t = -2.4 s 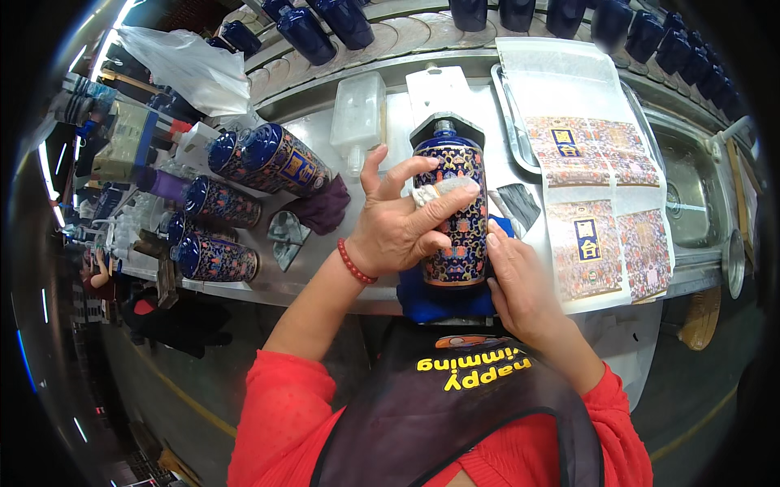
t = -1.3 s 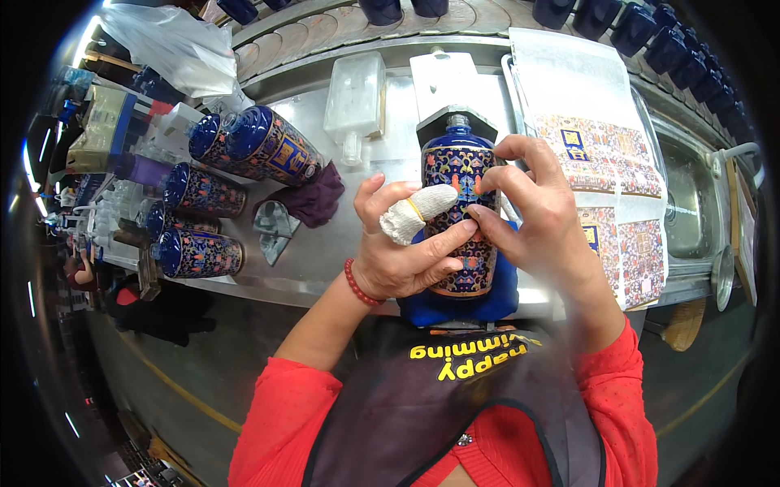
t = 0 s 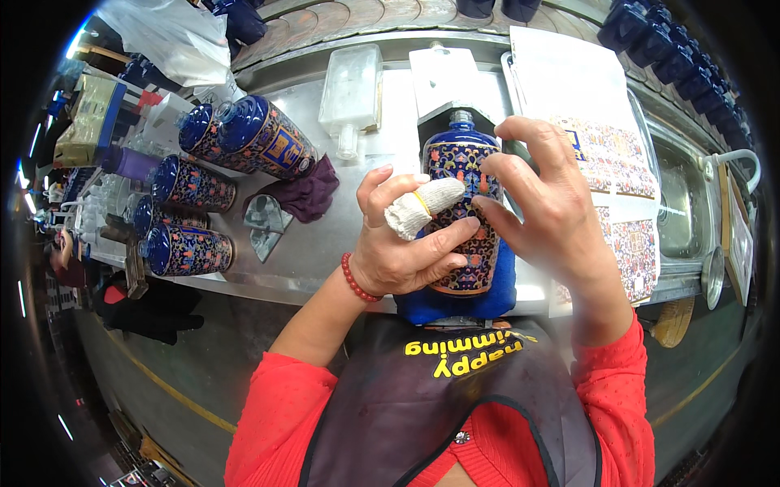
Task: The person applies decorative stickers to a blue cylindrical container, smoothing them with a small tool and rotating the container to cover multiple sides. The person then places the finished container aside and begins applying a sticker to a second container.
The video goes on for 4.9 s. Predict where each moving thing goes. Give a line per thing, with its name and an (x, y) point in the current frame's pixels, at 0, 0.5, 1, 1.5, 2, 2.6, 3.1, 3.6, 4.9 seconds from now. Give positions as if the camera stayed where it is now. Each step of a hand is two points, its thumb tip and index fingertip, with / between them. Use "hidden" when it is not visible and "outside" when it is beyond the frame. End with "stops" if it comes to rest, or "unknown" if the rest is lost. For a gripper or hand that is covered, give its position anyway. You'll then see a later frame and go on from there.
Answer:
left hand: (465, 260)/(466, 224) (461, 250)/(462, 218) (462, 202)/(445, 190) (462, 205)/(446, 189) (459, 207)/(445, 188) (456, 203)/(440, 184) (460, 244)/(465, 209) (456, 260)/(449, 203) (457, 261)/(448, 201)
right hand: (494, 191)/(494, 172) (514, 191)/(513, 168) (517, 227)/(522, 207) (522, 233)/(528, 211) (524, 237)/(530, 216) unknown

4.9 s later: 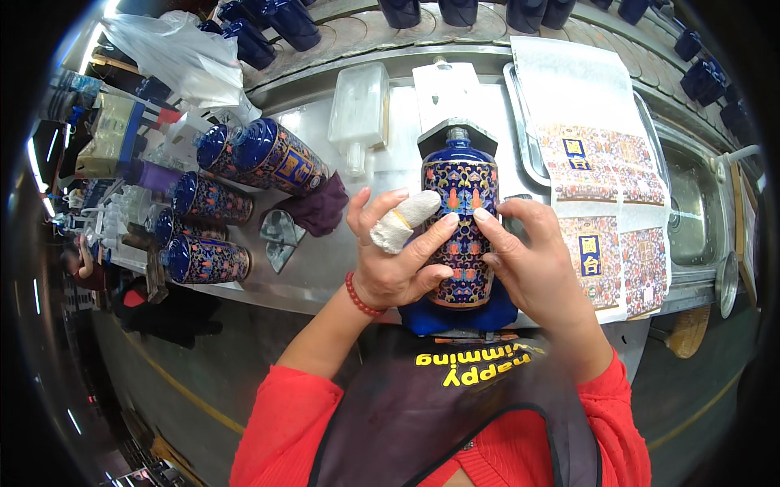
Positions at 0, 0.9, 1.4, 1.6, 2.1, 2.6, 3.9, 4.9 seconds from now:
left hand: (454, 275)/(446, 216) (460, 270)/(450, 198) (457, 278)/(454, 209) (455, 279)/(455, 210) (451, 262)/(449, 196) (444, 218)/(460, 191) (453, 189)/(438, 180) (448, 189)/(431, 182)
right hand: (492, 255)/(478, 214) (479, 250)/(476, 198) (479, 250)/(474, 197) (481, 248)/(475, 194) (482, 239)/(476, 185) (483, 240)/(487, 183) unknown

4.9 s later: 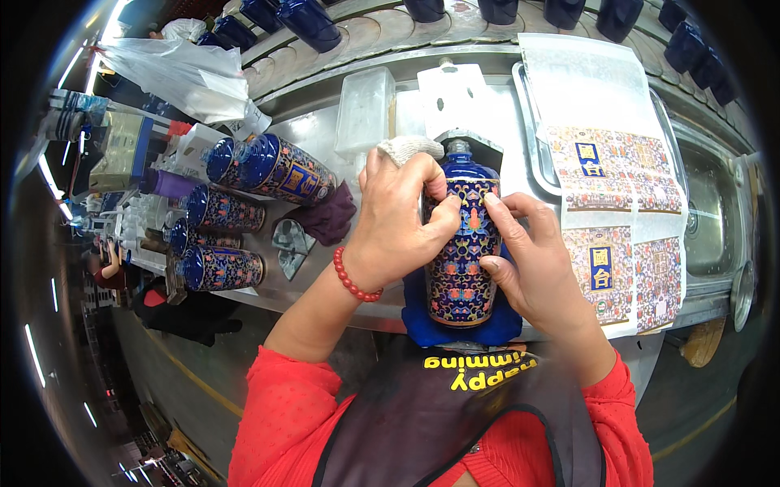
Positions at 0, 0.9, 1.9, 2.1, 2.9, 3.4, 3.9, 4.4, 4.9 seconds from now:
left hand: (449, 204)/(432, 198) (453, 200)/(434, 194) (452, 204)/(435, 195) (451, 204)/(434, 196) (452, 205)/(435, 194) (451, 205)/(434, 195) (452, 203)/(435, 189) (452, 199)/(436, 186) (457, 197)/(443, 177)

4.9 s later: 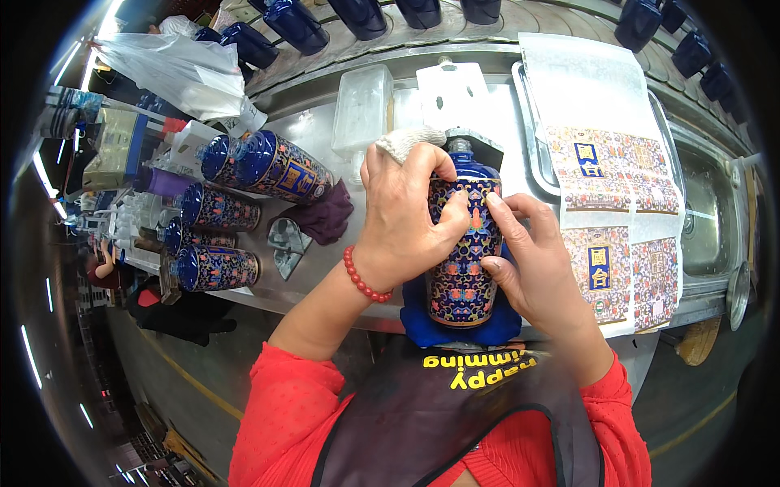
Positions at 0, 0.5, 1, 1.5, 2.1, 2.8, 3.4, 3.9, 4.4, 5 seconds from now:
right hand: (483, 263)/(490, 202) (506, 233)/(501, 197) (485, 204)/(488, 171) (488, 206)/(488, 171) unknown

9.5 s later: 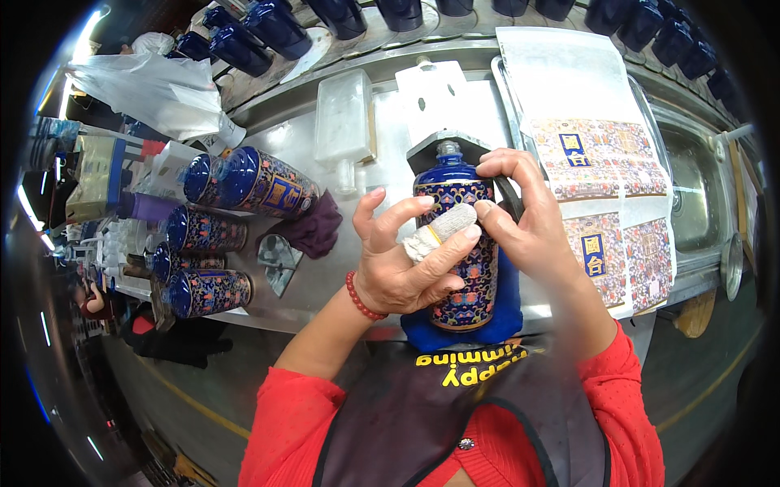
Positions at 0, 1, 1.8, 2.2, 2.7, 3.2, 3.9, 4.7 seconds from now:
dark green scraper: hidden hidden hidden (490, 235) (486, 235) (488, 237) (508, 213) (514, 216)
left hand: (464, 277)/(468, 234) (458, 268)/(452, 217) (448, 240)/(449, 217) (443, 247)/(445, 221) (441, 247)/(445, 221) (442, 248)/(444, 222) (436, 236)/(454, 219) (434, 231)/(456, 218)
right hand: (480, 207)/(483, 172) (507, 238)/(486, 199) (507, 236)/(495, 193) (500, 254)/(501, 230) (494, 252)/(488, 230) (495, 254)/(491, 233) (500, 221)/(499, 188) (507, 228)/(506, 195)

